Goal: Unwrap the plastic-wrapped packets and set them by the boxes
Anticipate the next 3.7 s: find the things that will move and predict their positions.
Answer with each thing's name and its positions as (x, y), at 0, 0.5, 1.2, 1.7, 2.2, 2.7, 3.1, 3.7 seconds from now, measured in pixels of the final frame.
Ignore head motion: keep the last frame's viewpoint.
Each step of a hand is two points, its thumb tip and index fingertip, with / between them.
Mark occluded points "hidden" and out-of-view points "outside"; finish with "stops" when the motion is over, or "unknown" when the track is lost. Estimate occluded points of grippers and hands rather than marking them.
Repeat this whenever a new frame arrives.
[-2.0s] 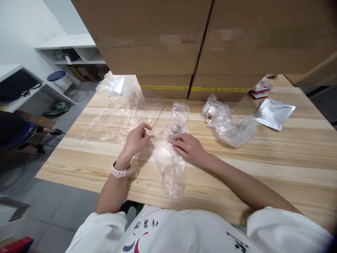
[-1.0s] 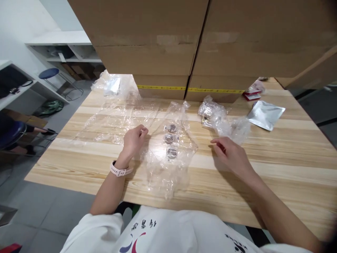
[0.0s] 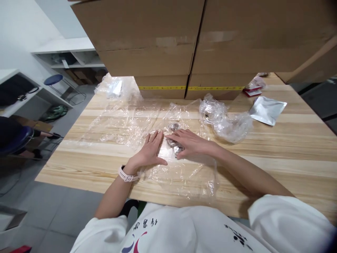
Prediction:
small wrapped dark pieces: (173, 141) (181, 127) (174, 132) (192, 129) (176, 164) (286, 124) (270, 108) (251, 89)
silver foil pouch: (267, 110) (267, 110) (267, 110) (267, 110) (267, 110) (267, 110) (262, 96) (255, 86)
left hand: (170, 165)/(164, 130) (169, 164)/(168, 136) (170, 163)/(168, 136) (170, 163)/(168, 136) (168, 160)/(167, 135) (166, 159)/(167, 136) (166, 159)/(166, 135) (166, 148)/(169, 142)
right hand: (177, 156)/(163, 139) (180, 131)/(175, 123) (179, 139)/(167, 125) (184, 139)/(185, 130) (178, 167)/(172, 165) (274, 117)/(289, 112) (246, 105)/(268, 91) (271, 85)/(281, 84)

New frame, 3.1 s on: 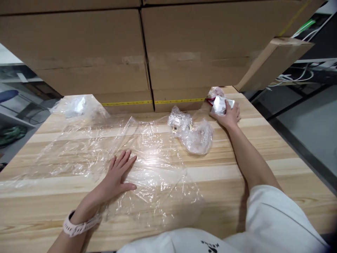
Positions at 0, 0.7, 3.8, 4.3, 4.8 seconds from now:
small wrapped dark pieces: (228, 117) (213, 99) hidden hidden hidden
silver foil pouch: (222, 106) (217, 94) stops
purple and green sachets: hidden hidden hidden (33, 92) (108, 163)
small clear plastic wrapper: hidden hidden hidden (26, 85) (111, 159)
left hand: (137, 184)/(136, 155) (135, 172)/(139, 162) unknown
right hand: (211, 114)/(226, 101) (227, 96)/(234, 94) (99, 163)/(92, 163) (99, 163)/(92, 166) (134, 141)/(133, 138)

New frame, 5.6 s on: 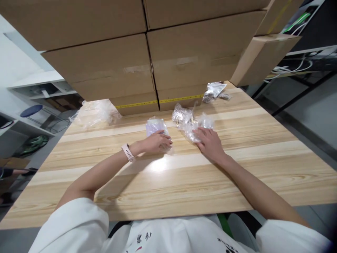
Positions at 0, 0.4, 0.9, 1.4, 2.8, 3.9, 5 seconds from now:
crumpled plastic-wrapped bundle: (199, 129) (193, 158) (212, 156) (201, 149) (207, 160) (189, 172) (191, 172)
small clear plastic wrapper: (158, 131) (152, 136) stops
left hand: (159, 148)/(171, 149) (181, 149)/(189, 144) (172, 141)/(186, 135) (178, 141)/(187, 136) (180, 143)/(183, 147) (158, 165)/(165, 168) (180, 194)/(191, 179)
right hand: (197, 142)/(194, 134) (202, 170)/(205, 177) (236, 160)/(237, 159) (211, 153)/(208, 146) (214, 153)/(206, 155) (207, 163)/(202, 160) (206, 179)/(198, 169)

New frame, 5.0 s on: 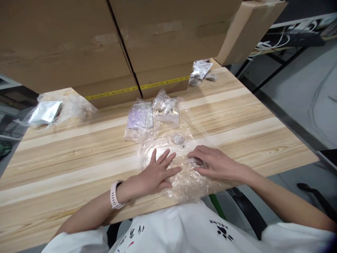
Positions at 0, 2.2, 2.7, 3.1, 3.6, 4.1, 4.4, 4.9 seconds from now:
crumpled plastic-wrapped bundle: (182, 162) (157, 177) (30, 128) (53, 117) (73, 108) stops
purple and green sachets: (140, 117) (140, 117) (140, 117) (140, 117) (140, 117) (147, 124) (155, 142) (150, 144)
small clear plastic wrapper: (138, 129) (138, 129) (138, 129) (138, 129) (138, 129) (143, 141) (160, 165) (153, 163)
left hand: (173, 185)/(183, 169) (149, 158)/(153, 162) (47, 136)/(35, 124) unknown

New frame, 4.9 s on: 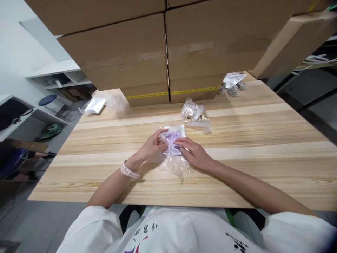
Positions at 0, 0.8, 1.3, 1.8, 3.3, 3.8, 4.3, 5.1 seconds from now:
purple and green sachets: (173, 142) (170, 142) (169, 151) (164, 146) (262, 91) (239, 79) (232, 85) (232, 85)
small clear plastic wrapper: (175, 158) (167, 154) (173, 165) (194, 160) (161, 144) (162, 143) (148, 137) (111, 101)
left hand: (169, 145)/(168, 130) (162, 144)/(166, 136) (174, 150)/(172, 147) (160, 143)/(162, 142) (152, 143)/(159, 144) (154, 143)/(159, 146) (137, 140)/(138, 138) (116, 95)/(114, 92)
right hand: (181, 149)/(172, 146) (172, 146)/(172, 148) (179, 152)/(176, 153) (215, 154)/(213, 156) (257, 90)/(256, 82) (232, 80)/(241, 77) (243, 112)/(252, 102) (179, 150)/(173, 144)

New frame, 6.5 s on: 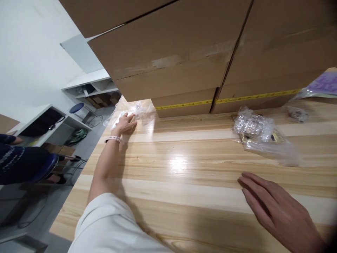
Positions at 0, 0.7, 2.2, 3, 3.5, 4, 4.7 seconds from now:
small clear plastic wrapper: (142, 111) (142, 111) (136, 132) (128, 134) (137, 124) (146, 116) (146, 116)
plastic-wrapped silver packet: (120, 119) (117, 135) (179, 148) (201, 175) (207, 177) (209, 175) (260, 213)
left hand: (137, 125)/(135, 118) (126, 144)/(109, 134) (152, 146)/(150, 145) (135, 131)/(130, 123) unknown
right hand: (245, 193)/(239, 179) (245, 194)/(237, 180) (210, 174)/(201, 164) (187, 171)/(183, 155) (221, 198)/(215, 176) (224, 194)/(226, 165) outside

